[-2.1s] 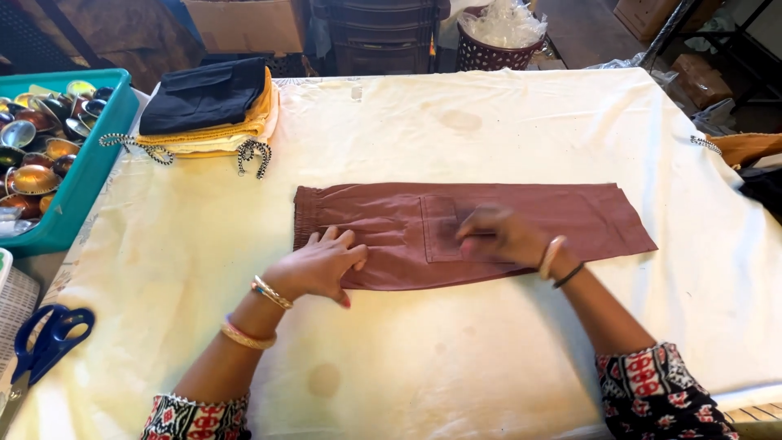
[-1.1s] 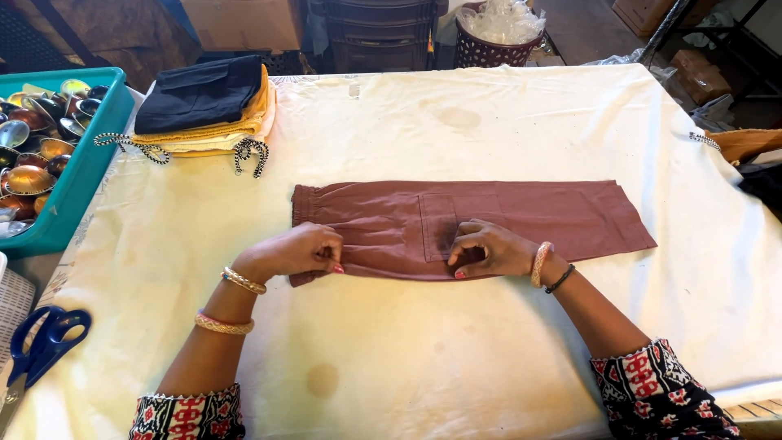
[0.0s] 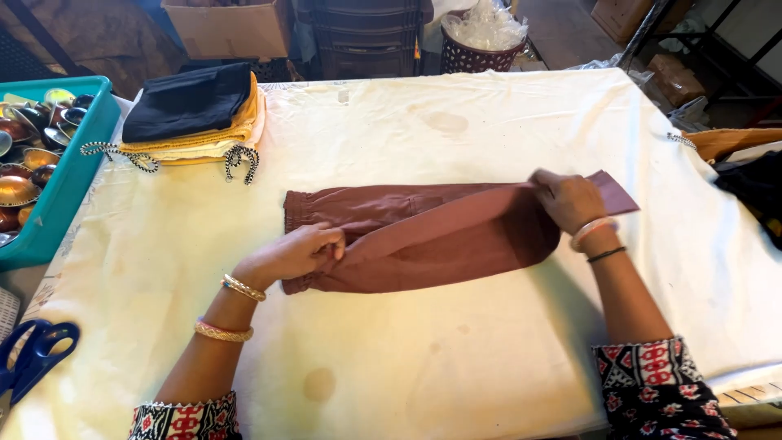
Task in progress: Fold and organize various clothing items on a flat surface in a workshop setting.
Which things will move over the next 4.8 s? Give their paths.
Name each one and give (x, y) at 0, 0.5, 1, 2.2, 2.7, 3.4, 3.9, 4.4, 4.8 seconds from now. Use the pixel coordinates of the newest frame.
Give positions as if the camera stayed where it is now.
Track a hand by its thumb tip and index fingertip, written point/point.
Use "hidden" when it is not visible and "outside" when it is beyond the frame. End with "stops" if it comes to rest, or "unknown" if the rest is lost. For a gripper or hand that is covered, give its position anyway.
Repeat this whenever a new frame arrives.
reddish-brown cargo pants: (440, 238) (425, 233) stops
left hand: (327, 260)/(338, 256) (343, 211)/(311, 165) (360, 251)/(390, 214) (385, 272)/(381, 256) (376, 260)/(372, 252) stops
right hand: (535, 191)/(534, 185) (464, 223)/(457, 193) (594, 191)/(587, 178) (620, 187)/(617, 184) (453, 240)/(447, 211) (592, 189)/(600, 178) (617, 203)/(623, 196) (606, 236)/(605, 231) (687, 197)/(691, 197)

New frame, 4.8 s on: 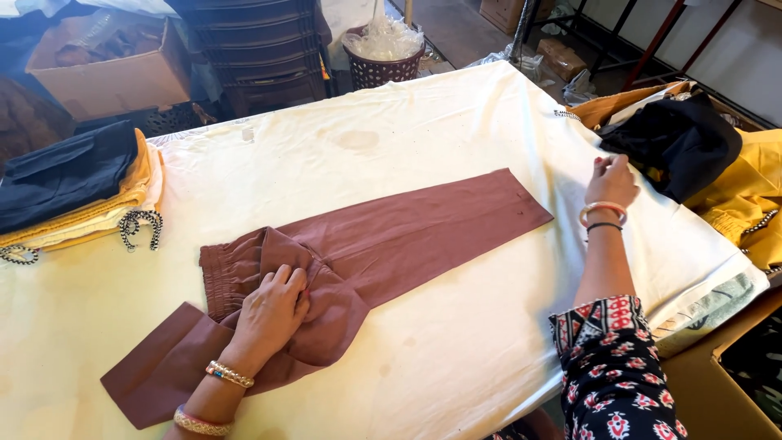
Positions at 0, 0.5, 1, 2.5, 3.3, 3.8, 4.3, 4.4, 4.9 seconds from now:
reddish-brown cargo pants: (360, 254) (360, 254) (360, 254) (342, 278) (336, 282) (334, 283) (349, 289) (355, 295) (369, 266)
left hand: (306, 296)/(300, 285) (305, 296)/(300, 285) (304, 295)/(298, 284) (305, 308)/(313, 287) (219, 276)/(219, 251) (194, 373)/(175, 322) (213, 251)/(202, 242) (283, 196)/(275, 182) (260, 212)/(254, 213)
right hand: (581, 166)/(585, 165) (523, 218)/(519, 214) (578, 160)/(603, 135) (349, 257)/(329, 249) (335, 251)/(317, 229) (340, 248)/(326, 222) (360, 211)/(335, 212) (381, 174)/(338, 189) (387, 191)/(375, 176)

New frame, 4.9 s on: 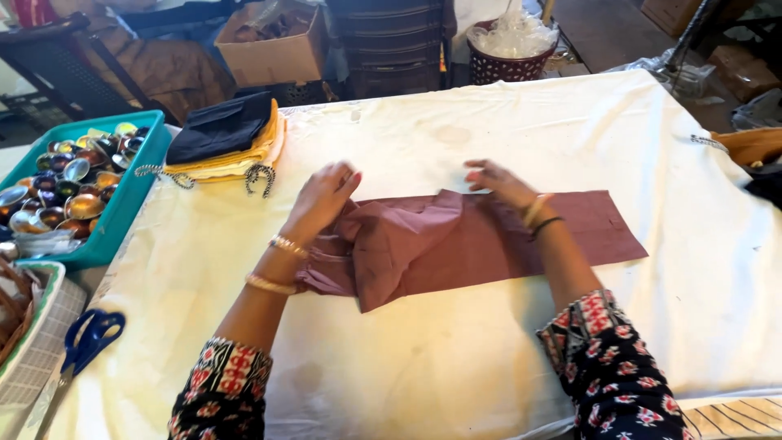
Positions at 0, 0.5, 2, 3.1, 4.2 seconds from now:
reddish-brown cargo pants: (440, 244) (443, 225) (462, 232) (449, 232) (449, 232)
left hand: (358, 177)/(354, 178) (340, 183)/(344, 185) (328, 214)/(319, 203) (374, 275)/(366, 245) (323, 203)/(292, 188)
right hand: (473, 181)/(465, 166) (498, 150)/(495, 150) (607, 192)/(614, 171) (507, 202)/(518, 197) (473, 237)/(485, 222)

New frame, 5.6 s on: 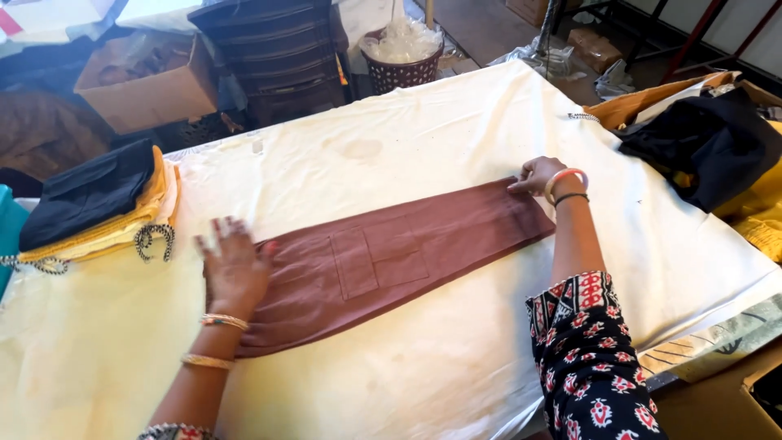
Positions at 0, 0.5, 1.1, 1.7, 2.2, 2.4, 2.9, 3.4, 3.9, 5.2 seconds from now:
reddish-brown cargo pants: (385, 259) (373, 258) (382, 261) (380, 260) (381, 259) (378, 258) (369, 259) (359, 265) (370, 262) (369, 256)
left hand: (276, 247)/(245, 221) (507, 256)/(501, 215) (532, 244)/(524, 232) (528, 231)/(527, 226) (528, 240)/(532, 231) (528, 241)/(531, 236) (455, 251)/(452, 236) (246, 282)/(209, 259) (325, 324)/(322, 281) (324, 346)/(342, 318)
right hand: (508, 191)/(523, 187) (520, 168)/(528, 172) (519, 170)/(526, 177) (516, 177)/(522, 177) (518, 172)/(523, 175) (519, 179)/(524, 178) (452, 183)/(467, 184) (450, 188)/(468, 186) (495, 183)/(495, 177) (491, 201)/(510, 190)

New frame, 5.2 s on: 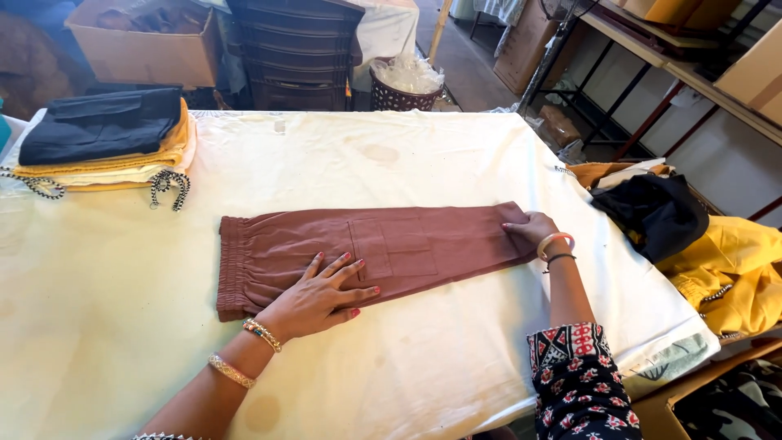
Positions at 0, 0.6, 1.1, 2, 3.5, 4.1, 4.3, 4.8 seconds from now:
reddish-brown cargo pants: (385, 252) (383, 252) (383, 253) (359, 256) (350, 261) stops
left hand: (360, 313)/(377, 292) (357, 312)/(373, 291) (358, 311)/(375, 290) (363, 275)/(372, 251) (408, 263)/(391, 225) stops
right hand: (503, 225)/(517, 221) (497, 231)/(514, 214) (504, 227)/(514, 205) (421, 226)/(411, 196) (428, 235)/(429, 215) (461, 223)/(476, 204) (445, 226)/(450, 202) (446, 235)/(448, 217)

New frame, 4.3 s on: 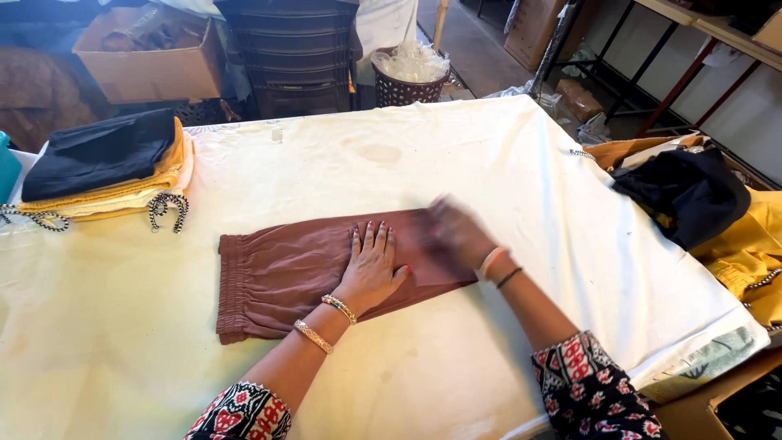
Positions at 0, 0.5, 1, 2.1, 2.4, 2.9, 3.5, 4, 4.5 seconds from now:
reddish-brown cargo pants: (348, 269) (348, 269) (348, 269) (348, 269) (348, 269) (352, 266) (313, 284) (299, 283) (299, 285)
left hand: (407, 269)/(388, 230) (408, 269)/(388, 229) (409, 269)/(381, 227) (411, 270)/(382, 229) (410, 272)/(384, 232) (425, 285)/(400, 244) (287, 184)/(313, 186) (259, 256)/(260, 217) (264, 274)/(277, 224)
right hand: (448, 224)/(451, 198) (449, 234)/(451, 214) (412, 255)/(400, 233) (474, 193)/(473, 194) (420, 261)/(409, 246) (454, 243)/(461, 213) (328, 226)/(317, 199) (326, 221)/(319, 221) (332, 275)/(323, 244)

